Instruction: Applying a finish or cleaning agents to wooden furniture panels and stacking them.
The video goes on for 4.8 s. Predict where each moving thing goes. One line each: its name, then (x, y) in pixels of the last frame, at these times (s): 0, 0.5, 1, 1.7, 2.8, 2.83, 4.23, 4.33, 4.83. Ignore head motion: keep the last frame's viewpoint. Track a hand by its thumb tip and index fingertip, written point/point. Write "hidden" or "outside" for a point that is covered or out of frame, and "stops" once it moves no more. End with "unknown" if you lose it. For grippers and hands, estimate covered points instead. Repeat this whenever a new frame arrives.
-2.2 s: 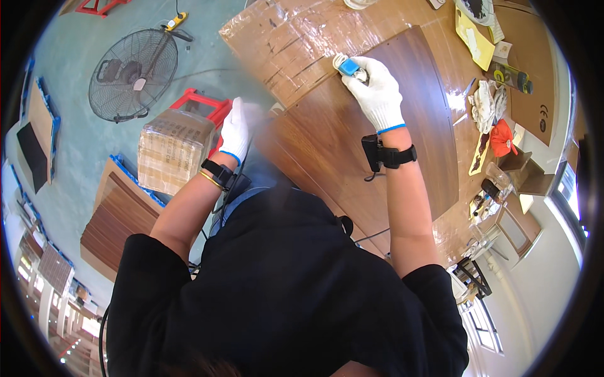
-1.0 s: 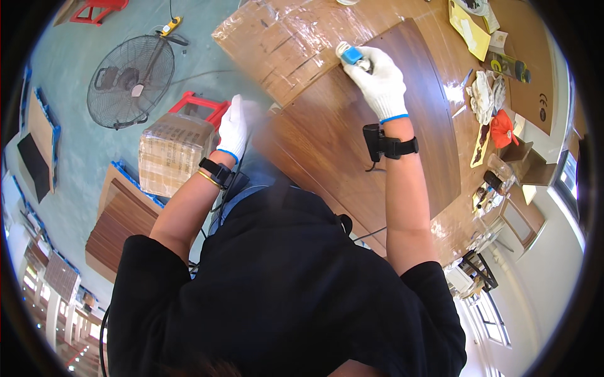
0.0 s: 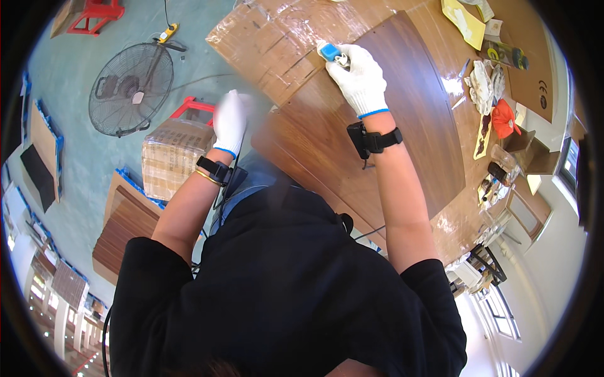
blue and white applicator: (330, 52) (349, 51) (331, 46) (382, 123) (432, 219) (433, 219) (476, 157) stops
curved brown wooden panel: (359, 128) (359, 128) (359, 128) (359, 128) (359, 128) (359, 128) (359, 128) (359, 128) (372, 129)
left hand: (232, 92)/(243, 99) (227, 90)/(240, 95) (259, 65)/(263, 68) (330, 68)/(316, 59) (223, 50)/(221, 51) (220, 55)/(216, 59) (194, 90)/(192, 87) (205, 76)/(205, 76) (236, 57)/(231, 67)
right hand: (330, 64)/(336, 52) (342, 61)/(353, 52) (330, 58)/(339, 49) (376, 127)/(379, 122) (425, 212)/(426, 206) (426, 214)/(427, 209) (400, 217)/(396, 207) (372, 236)/(366, 228) (332, 223)/(331, 217)

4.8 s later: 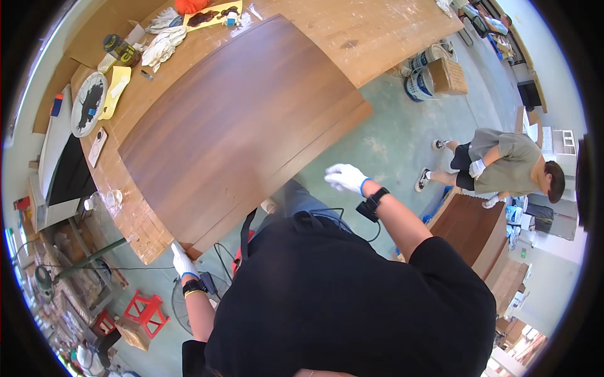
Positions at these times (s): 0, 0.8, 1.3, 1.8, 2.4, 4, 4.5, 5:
curved brown wooden panel: (241, 127) (242, 133) (226, 122) (168, 65) (160, 46) (202, 53) (203, 98) (220, 79)
left hand: (170, 243)/(183, 244) (178, 254)/(183, 249) (144, 260)/(140, 251) (65, 219)/(63, 212) (39, 173)/(40, 170) (82, 204)/(84, 187) (89, 189)/(85, 175) (87, 172)/(95, 162)
right hand: (325, 179)/(326, 175) (330, 138)/(330, 142) (335, 83)/(335, 98) outside outside outside (394, 45)/(380, 33) (398, 52)/(390, 39)

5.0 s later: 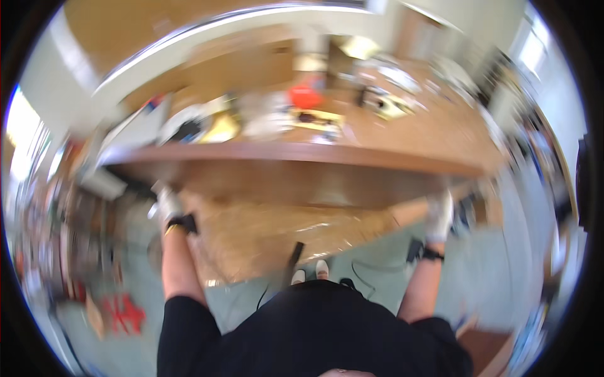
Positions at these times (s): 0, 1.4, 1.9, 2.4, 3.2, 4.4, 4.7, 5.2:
curved brown wooden panel: (297, 174) (315, 163) (312, 164) (320, 164) (308, 158) (406, 199) (445, 245) (473, 294)
left hand: (156, 185)/(165, 181) (151, 171)/(160, 165) (147, 174)/(157, 168) (161, 169)/(168, 163) (151, 163)/(161, 160) unknown
right hand: (445, 193)/(442, 181) (465, 130)/(464, 131) (463, 128)/(462, 131) (471, 130)/(466, 136) (437, 161)/(427, 163) (461, 273)/(455, 269) (471, 328)/(470, 327) (460, 376)/(459, 375)

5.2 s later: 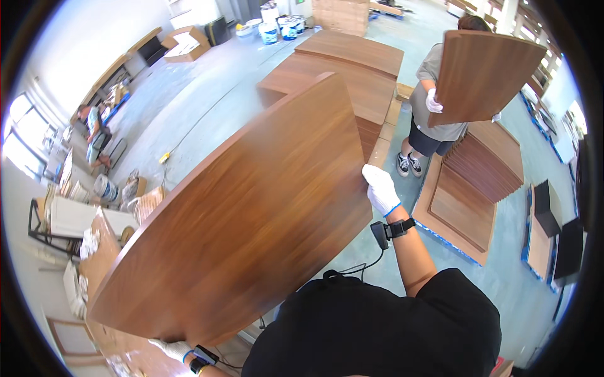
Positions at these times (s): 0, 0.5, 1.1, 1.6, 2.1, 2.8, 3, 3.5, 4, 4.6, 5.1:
curved brown wooden panel: (250, 221) (257, 148) (297, 113) (316, 115) (323, 114) (326, 115) (323, 114) (329, 115) (329, 106) (326, 101) (325, 98)
left hand: (149, 339)/(150, 330) (133, 183)/(144, 184) (193, 99)/(199, 108) (234, 74)/(238, 87) (256, 69)/(256, 82) (268, 70)/(267, 81) (253, 85)/(249, 92) (245, 109)/(239, 109) (242, 112)/(240, 107) (244, 115)/(243, 112) (249, 114)/(243, 116)
right hand: (363, 171)/(359, 167) (357, 133)/(356, 137) (386, 118)/(384, 125) (396, 121)/(394, 131) (398, 121)/(397, 133) (403, 124)/(406, 132) (401, 136)/(407, 137) (378, 163)/(390, 160) (383, 156)/(385, 156) (384, 156)/(386, 157) (387, 165)/(389, 164)

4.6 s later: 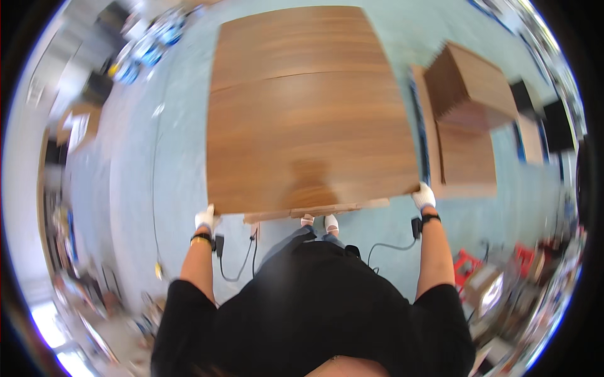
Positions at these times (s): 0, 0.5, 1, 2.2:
curved brown wooden panel: (310, 141) (308, 139) (316, 139) (361, 152)
left hand: (220, 216)/(213, 210) (221, 206)/(215, 210) (213, 213)/(207, 209) (405, 235)/(397, 229)
right hand: (414, 188)/(414, 184) (417, 193)/(417, 188) (414, 193)/(412, 189) (390, 305)/(390, 305)

